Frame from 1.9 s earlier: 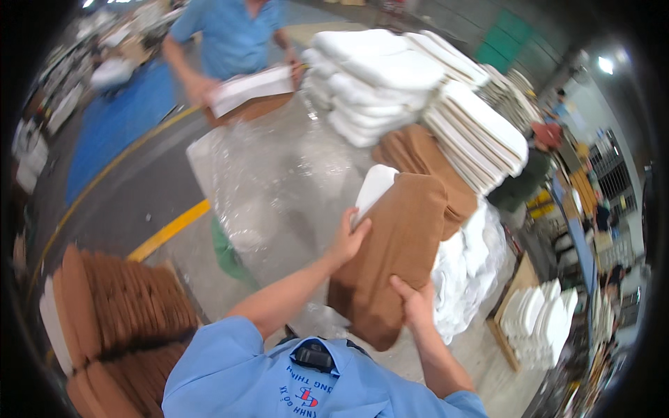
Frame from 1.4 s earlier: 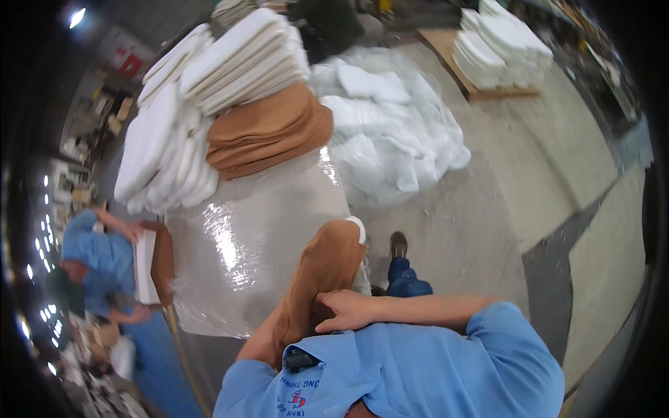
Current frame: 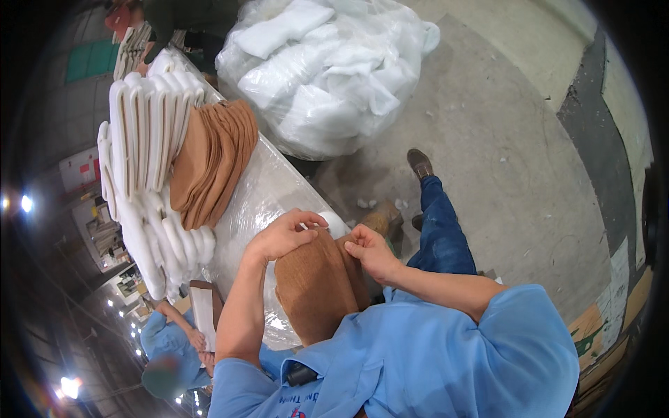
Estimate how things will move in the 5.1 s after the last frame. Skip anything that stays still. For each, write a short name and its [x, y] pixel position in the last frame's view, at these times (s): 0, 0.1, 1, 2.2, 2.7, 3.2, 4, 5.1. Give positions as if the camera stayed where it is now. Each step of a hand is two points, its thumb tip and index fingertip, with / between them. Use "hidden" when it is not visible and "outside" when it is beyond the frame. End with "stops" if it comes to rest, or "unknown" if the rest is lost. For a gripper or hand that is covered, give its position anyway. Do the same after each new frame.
left hand: [316, 235]/[323, 226] [318, 231]/[325, 224] [326, 228]/[330, 226] [331, 228]/[330, 226] [330, 225]/[326, 221] [329, 227]/[325, 222] [330, 227]/[330, 224] [334, 231]/[330, 228]
right hand: [342, 242]/[345, 241] [341, 245]/[343, 245] [346, 248]/[345, 241] [350, 245]/[353, 242] [342, 229]/[336, 227] [345, 217]/[344, 216] [337, 230]/[338, 228] [345, 233]/[347, 242]

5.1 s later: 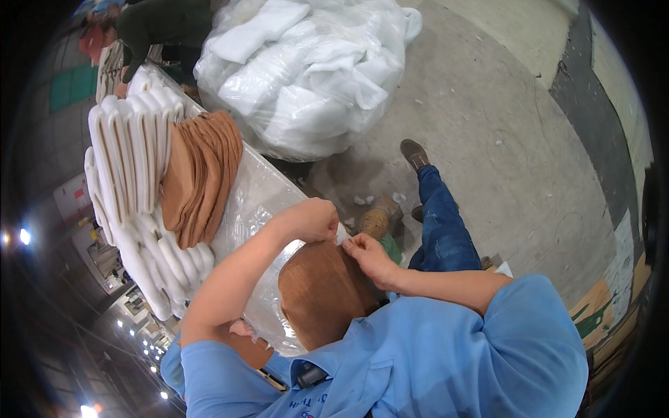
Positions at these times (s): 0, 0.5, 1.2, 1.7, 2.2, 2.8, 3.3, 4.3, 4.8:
brown fabric-covered cushion with white padding: [324, 289] [324, 289] [338, 281] [378, 260] [399, 251] [394, 269] [394, 284] [395, 277] [409, 253]
left hand: [332, 239]/[328, 236] [337, 237]/[331, 234] [348, 218]/[345, 223] [387, 194]/[381, 199] [383, 190]/[382, 196] [363, 203]/[367, 203] [363, 278]/[371, 280] [338, 271]/[347, 273] [365, 206]/[369, 212]
right hand: [344, 239]/[347, 248] [350, 230]/[343, 242] [358, 207]/[354, 229] [385, 192]/[378, 202] [384, 203]/[384, 209] [383, 206]/[380, 214] [396, 207]/[392, 216] [400, 211]/[393, 224] [408, 206]/[399, 220]

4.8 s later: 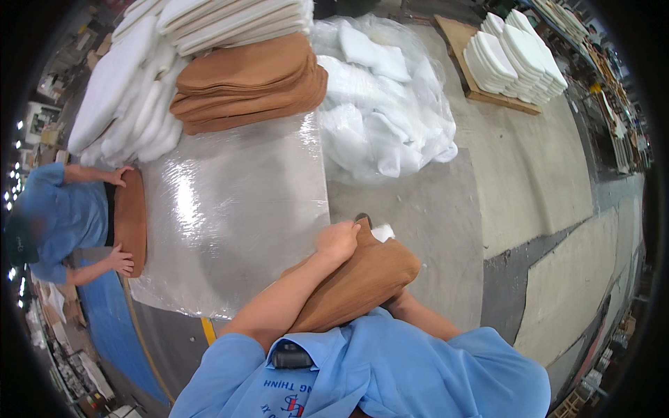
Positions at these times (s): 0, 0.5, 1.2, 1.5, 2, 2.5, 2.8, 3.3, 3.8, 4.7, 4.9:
brown fabric-covered cushion with white padding: [353, 282] [360, 291] [357, 295] [337, 275] [322, 264] [320, 263] [321, 268] [331, 281] [331, 282] [256, 215] [251, 216]
left hand: [357, 227]/[349, 233] [366, 228]/[355, 236] [368, 235]/[360, 239] [366, 216]/[366, 213] [385, 244]/[374, 240] [384, 250]/[375, 244] [376, 246]/[369, 237] [381, 244]/[372, 245] [271, 301]/[270, 287] [242, 216]/[242, 195] [279, 229]/[288, 211]
right hand: [375, 251]/[359, 255] [379, 256]/[361, 260] [378, 261]/[359, 260] [375, 253]/[356, 245] [377, 252]/[354, 247] [379, 247]/[356, 243] [384, 247]/[361, 242] [379, 244]/[358, 245] [402, 226]/[392, 236] [320, 203]/[309, 206] [317, 210]/[306, 211]

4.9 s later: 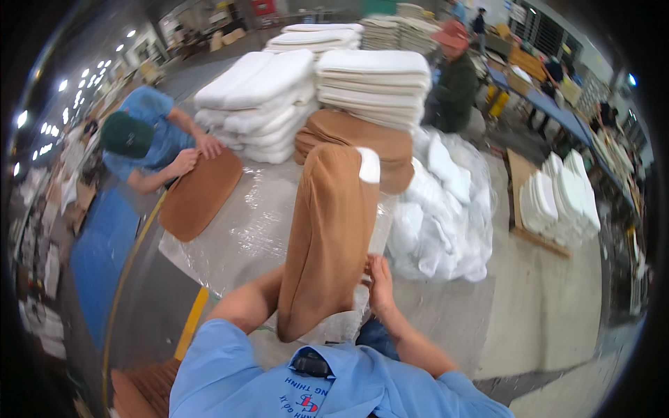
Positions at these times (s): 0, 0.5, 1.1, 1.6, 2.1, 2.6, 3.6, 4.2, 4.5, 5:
brown fabric-covered cushion with white padding: [329, 238] [341, 306] [364, 322] [370, 327] [356, 316] [350, 335] [372, 331] [368, 327] [357, 319] [366, 326]
left hand: [351, 253]/[358, 247] [352, 299]/[354, 298] [378, 282]/[373, 288] [386, 279]/[378, 287] [380, 283]/[377, 289] [380, 295]/[369, 298] [402, 290]/[388, 297] [396, 289]/[386, 295] [397, 284]/[386, 290] [400, 288]/[387, 298]
right hand: [375, 258]/[365, 257] [380, 295]/[375, 297] [386, 304]/[376, 301] [368, 319]/[358, 319] [403, 284]/[396, 285] [387, 302]/[383, 309] [404, 299]/[399, 302] [400, 307]/[391, 309] [388, 316]/[369, 309] [390, 314]/[371, 308]

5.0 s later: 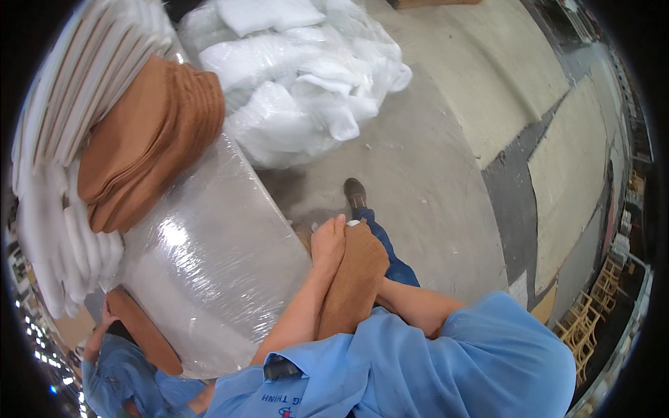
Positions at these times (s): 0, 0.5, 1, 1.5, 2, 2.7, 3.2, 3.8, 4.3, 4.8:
brown fabric-covered cushion with white padding: [351, 282] [333, 288] [337, 279] [334, 281] [331, 288] [338, 308] [354, 299] [306, 313] [231, 393] [269, 363]
left hand: [343, 213]/[340, 227] [304, 265]/[304, 271] [293, 270]/[293, 276] [294, 270]/[293, 275] [294, 303]/[294, 309] [322, 367]/[337, 356] [324, 352]/[342, 344] [288, 382]/[288, 366] [227, 414]/[197, 406] [259, 384]/[222, 365]
right hand: [360, 240]/[336, 252] [365, 212]/[337, 217] unknown

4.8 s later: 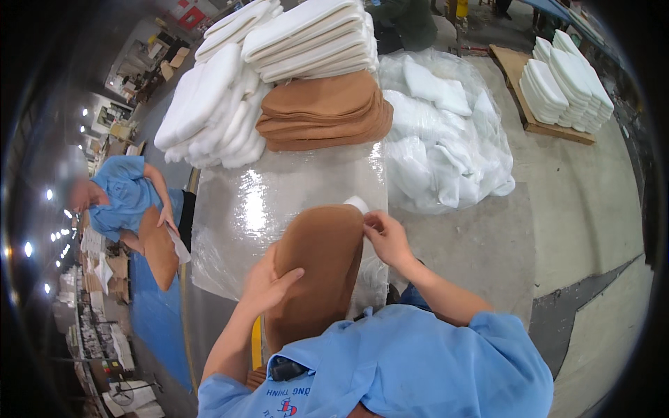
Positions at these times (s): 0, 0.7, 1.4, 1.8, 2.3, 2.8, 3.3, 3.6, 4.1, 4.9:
brown fabric-covered cushion with white padding: [317, 272] [326, 294] [343, 284] [352, 273] [355, 269] [343, 281] [340, 285] [354, 268] [347, 271] [331, 258]
left hand: [302, 272]/[289, 244] [335, 361]/[336, 361] [338, 395]/[341, 396] [347, 402]/[351, 398] [350, 394]/[350, 391] [344, 387]/[349, 385] [279, 344]/[275, 341] [340, 299]/[323, 272] [337, 275]/[331, 250] [312, 247]/[308, 231]
right hand: [366, 225]/[365, 214] [353, 225]/[361, 228] [362, 212]/[370, 218] [359, 199]/[370, 208] [358, 195]/[369, 205] [359, 205]/[367, 212] [379, 195]/[375, 210] [406, 215]/[402, 219] [394, 245]/[391, 241] [377, 249]/[378, 245]

